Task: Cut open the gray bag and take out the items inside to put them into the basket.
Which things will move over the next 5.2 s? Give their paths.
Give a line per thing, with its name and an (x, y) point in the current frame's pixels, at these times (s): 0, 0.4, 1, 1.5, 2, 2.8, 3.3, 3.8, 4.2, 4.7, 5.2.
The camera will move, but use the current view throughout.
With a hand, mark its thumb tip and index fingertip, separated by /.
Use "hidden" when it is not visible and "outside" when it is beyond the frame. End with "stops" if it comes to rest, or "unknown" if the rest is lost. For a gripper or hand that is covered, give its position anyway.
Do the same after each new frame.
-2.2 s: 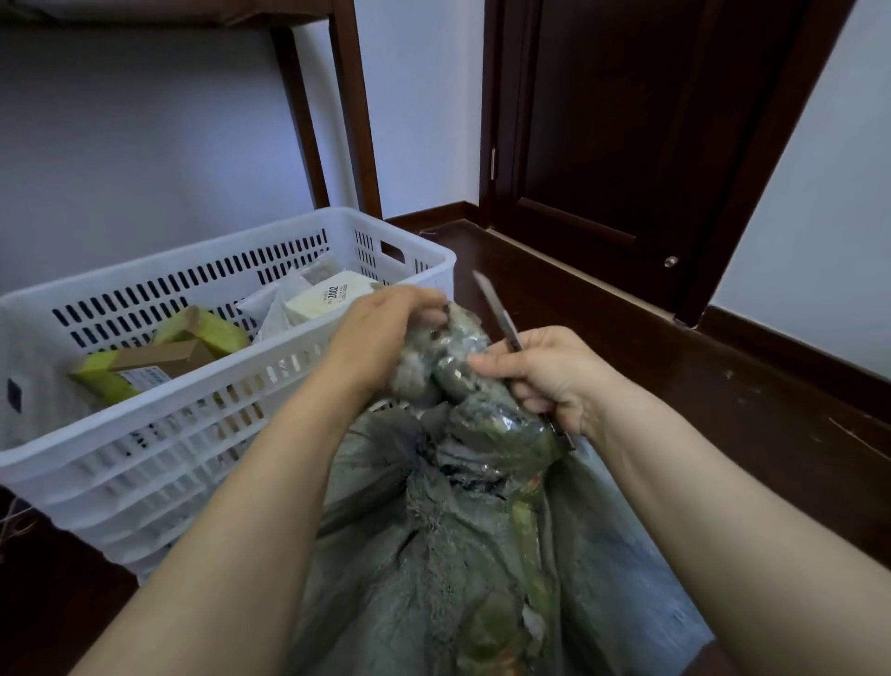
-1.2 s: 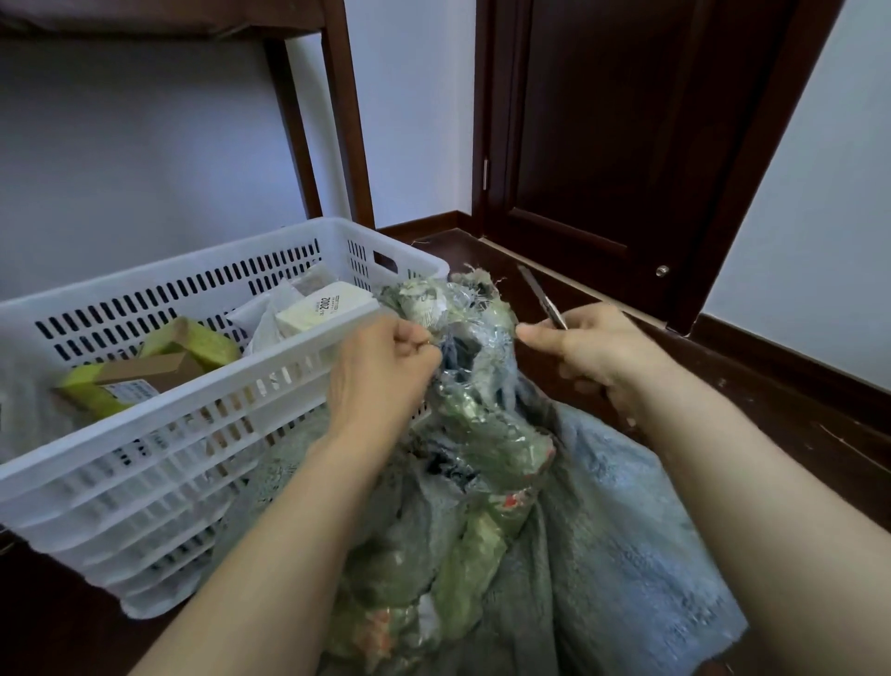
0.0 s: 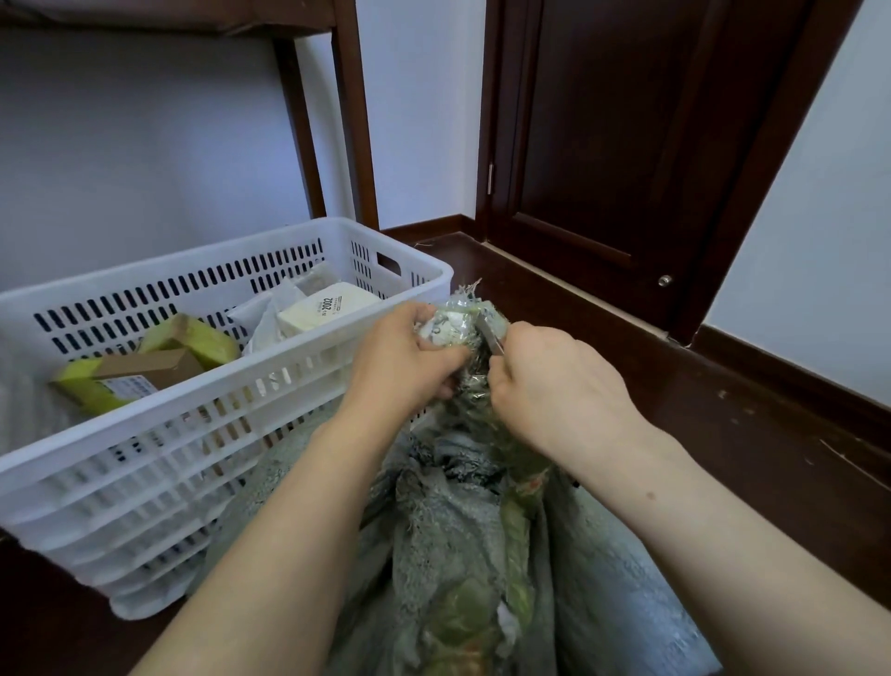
gray woven bag: (473, 523) (471, 527) (473, 524) (473, 517) (480, 516) (466, 536) (478, 518) (495, 512) (499, 511) (508, 526) (511, 533)
utility knife: (496, 344) (481, 352) (469, 345) (484, 331) (479, 365) (519, 248) (513, 350) (594, 330) (571, 305) (572, 314) (561, 357)
left hand: (466, 353)/(442, 317) (459, 363)/(466, 353) (420, 343)/(413, 343) (451, 347)/(424, 309) (459, 384)/(477, 334) (403, 383)/(406, 401) (445, 365)/(443, 307) (393, 355)/(361, 325) (507, 357)/(505, 300) (505, 382)/(481, 405) (453, 372)/(447, 398)
right hand: (493, 357)/(517, 369) (479, 363)/(494, 376) (454, 344)/(480, 375) (463, 324)/(480, 348) (460, 366)/(457, 379) (504, 260)/(514, 275) (474, 358)/(481, 356) (566, 328)/(562, 323) (539, 299)/(528, 292) (540, 314)/(528, 313) (557, 358)/(568, 378)

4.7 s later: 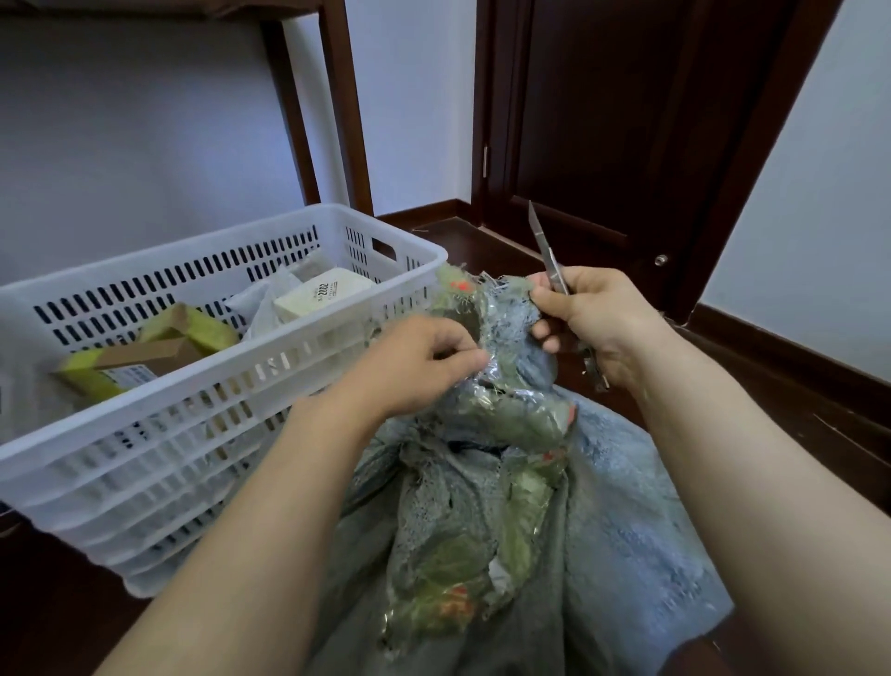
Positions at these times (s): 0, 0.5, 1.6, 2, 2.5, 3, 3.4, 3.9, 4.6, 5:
gray woven bag: (501, 495) (504, 502) (480, 512) (485, 511) (506, 502) stops
utility knife: (561, 290) (550, 331) (606, 335) (622, 341) (534, 319) (543, 344) (557, 338) (556, 344) (514, 353) (513, 343)
left hand: (496, 357)/(473, 380) (446, 350)/(441, 375) (448, 338)/(425, 365) (447, 330)/(431, 360) (452, 348)/(468, 346) (524, 388)/(460, 304) (502, 404)/(489, 386) (470, 318)/(459, 362) (472, 314)/(437, 352) (472, 313)/(436, 353)
right hand: (530, 291)/(518, 290) (545, 332)/(556, 351) (488, 345)/(498, 348) (505, 366)/(513, 371) (508, 342)/(525, 358) (493, 354)/(504, 357) (501, 351)/(516, 347) (551, 341)/(567, 373) (509, 343)/(541, 364) (510, 337)/(544, 355)

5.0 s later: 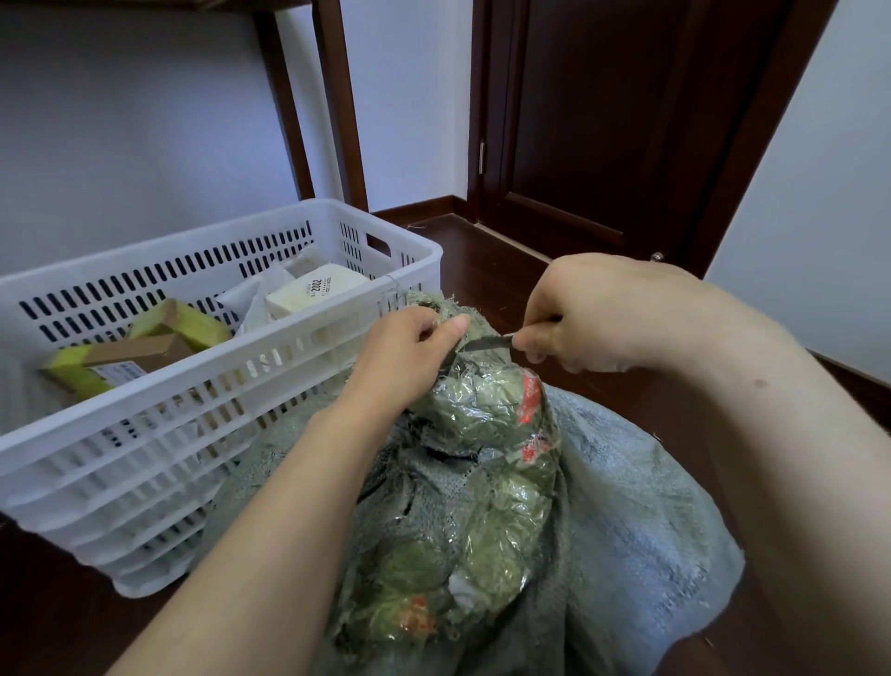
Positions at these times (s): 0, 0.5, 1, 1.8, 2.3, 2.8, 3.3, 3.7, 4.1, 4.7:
gray woven bag: (494, 502) (482, 501) (486, 498) (499, 505) (488, 495) (489, 488) (502, 485) (501, 500) (491, 500) (487, 505)
utility knife: (507, 340) (661, 331) (639, 337) (612, 345) (541, 335) (533, 349) (670, 302) (572, 314) (541, 375) (570, 340)
left hand: (466, 309)/(430, 350) (465, 322)/(444, 354) (427, 306)/(409, 340) (465, 395)/(407, 301) (463, 351)/(402, 275) (448, 358)/(403, 242) (440, 380)/(433, 379) (482, 360)/(467, 347) (457, 370)/(453, 338) (486, 432)/(481, 424)
right hand: (504, 334)/(538, 352) (508, 350)/(520, 357) (519, 393)/(537, 409) (572, 346)/(588, 375) (492, 333)/(500, 347) (486, 299)/(485, 344) (613, 286)/(630, 306) (537, 338)/(546, 340) (504, 388)/(536, 393) (543, 361)/(545, 358)

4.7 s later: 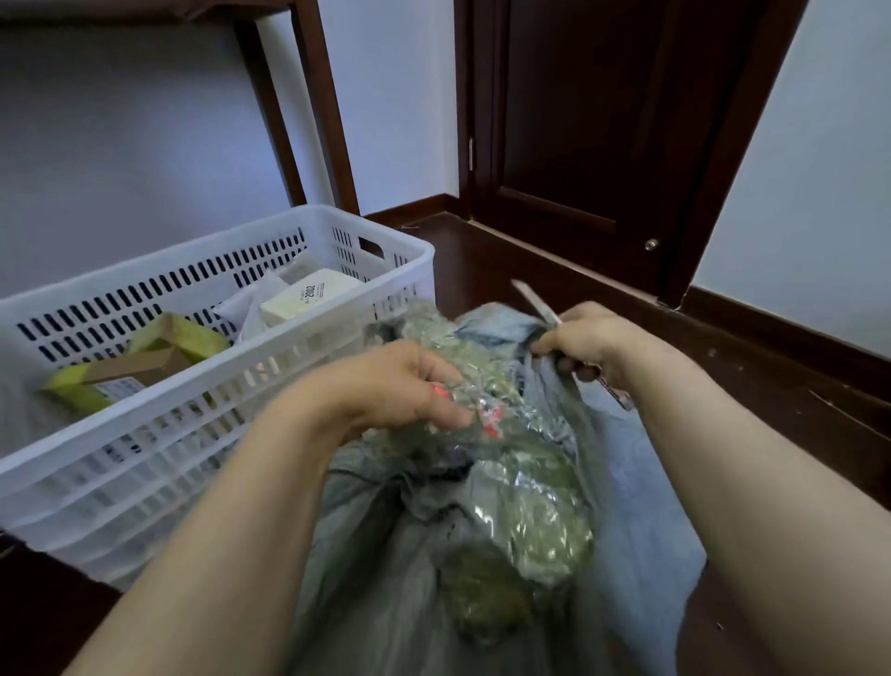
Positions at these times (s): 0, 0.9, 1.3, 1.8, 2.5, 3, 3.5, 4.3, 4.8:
gray woven bag: (487, 502) (501, 492) (497, 492) (483, 492) (484, 489) (488, 498) (495, 498) (494, 490) (503, 491)
utility knife: (564, 332) (504, 326) (658, 278) (624, 311) (546, 374) (519, 323) (533, 326) (550, 359) (535, 307)
left hand: (480, 429)/(476, 421) (455, 285)/(431, 339) (455, 292)/(426, 334) (427, 290)/(415, 321) (408, 279)/(415, 292) (469, 271)/(449, 283) (502, 377)/(453, 313) (447, 359)/(456, 342) (434, 314)/(430, 335)
right hand: (538, 354)/(540, 352) (497, 323)/(525, 344) (486, 306)/(511, 311) (504, 323)/(497, 339) (460, 328)/(475, 357) (464, 332)/(483, 349) (479, 344)/(491, 340) (484, 374)/(511, 378) (516, 301)/(520, 338)

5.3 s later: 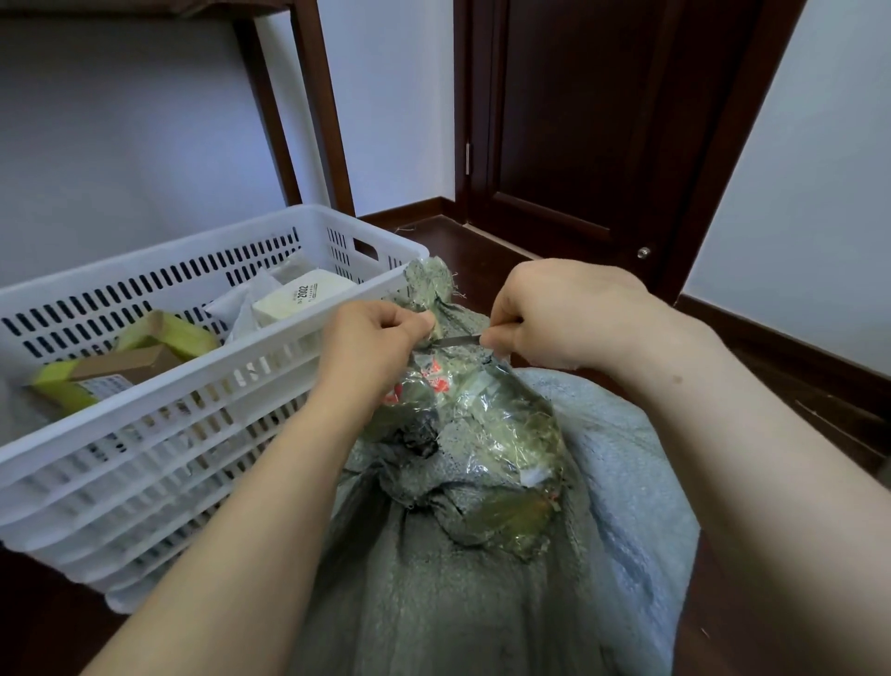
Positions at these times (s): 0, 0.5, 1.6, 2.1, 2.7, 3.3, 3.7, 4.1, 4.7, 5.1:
gray woven bag: (494, 495) (483, 500) (477, 503) (486, 496) (487, 499) (489, 506) (494, 498) (492, 498) stops
utility knife: (473, 340) (599, 320) (514, 317) (526, 313) (529, 375) (534, 333) (544, 281) (495, 326) (476, 340) (635, 325)
left hand: (432, 309)/(426, 334) (422, 297)/(416, 331) (439, 299)/(428, 320) (460, 345)/(467, 343) (471, 347)/(469, 331) (471, 341)/(457, 362) (457, 314)/(443, 345) (441, 298)/(439, 333) (452, 300)/(428, 337) (436, 302)/(413, 332)
right hand: (474, 331)/(496, 346) (477, 337)/(484, 348) (462, 321)/(477, 333) (473, 308)/(508, 323) (468, 324)/(483, 375) (478, 347)/(494, 354) (540, 283)/(555, 306) (492, 323)/(516, 355) (486, 323)/(508, 334) (498, 341)/(500, 355)

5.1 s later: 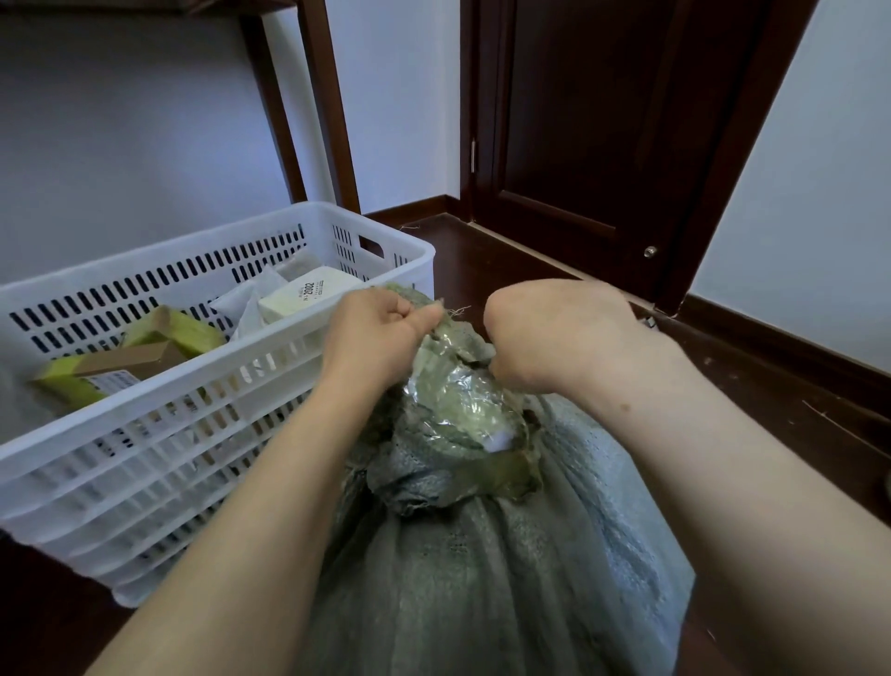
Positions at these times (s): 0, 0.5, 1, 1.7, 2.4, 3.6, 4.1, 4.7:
utility knife: (647, 323) (559, 317) (535, 305) (543, 297) (540, 294) (664, 303) (625, 315) (587, 326)
left hand: (444, 299)/(421, 330) (426, 293)/(411, 325) (394, 252)/(416, 309) (475, 352)/(467, 347) (459, 306)/(455, 325) (461, 317)/(437, 355) (402, 291)/(397, 324) (379, 289)/(383, 323)
right hand: (507, 339)/(510, 353) (512, 311)/(524, 340) (482, 321)/(512, 334) (494, 319)/(496, 315) (532, 296)/(546, 328) (506, 318)/(516, 331) (517, 386)/(536, 400) (541, 313)/(582, 331)

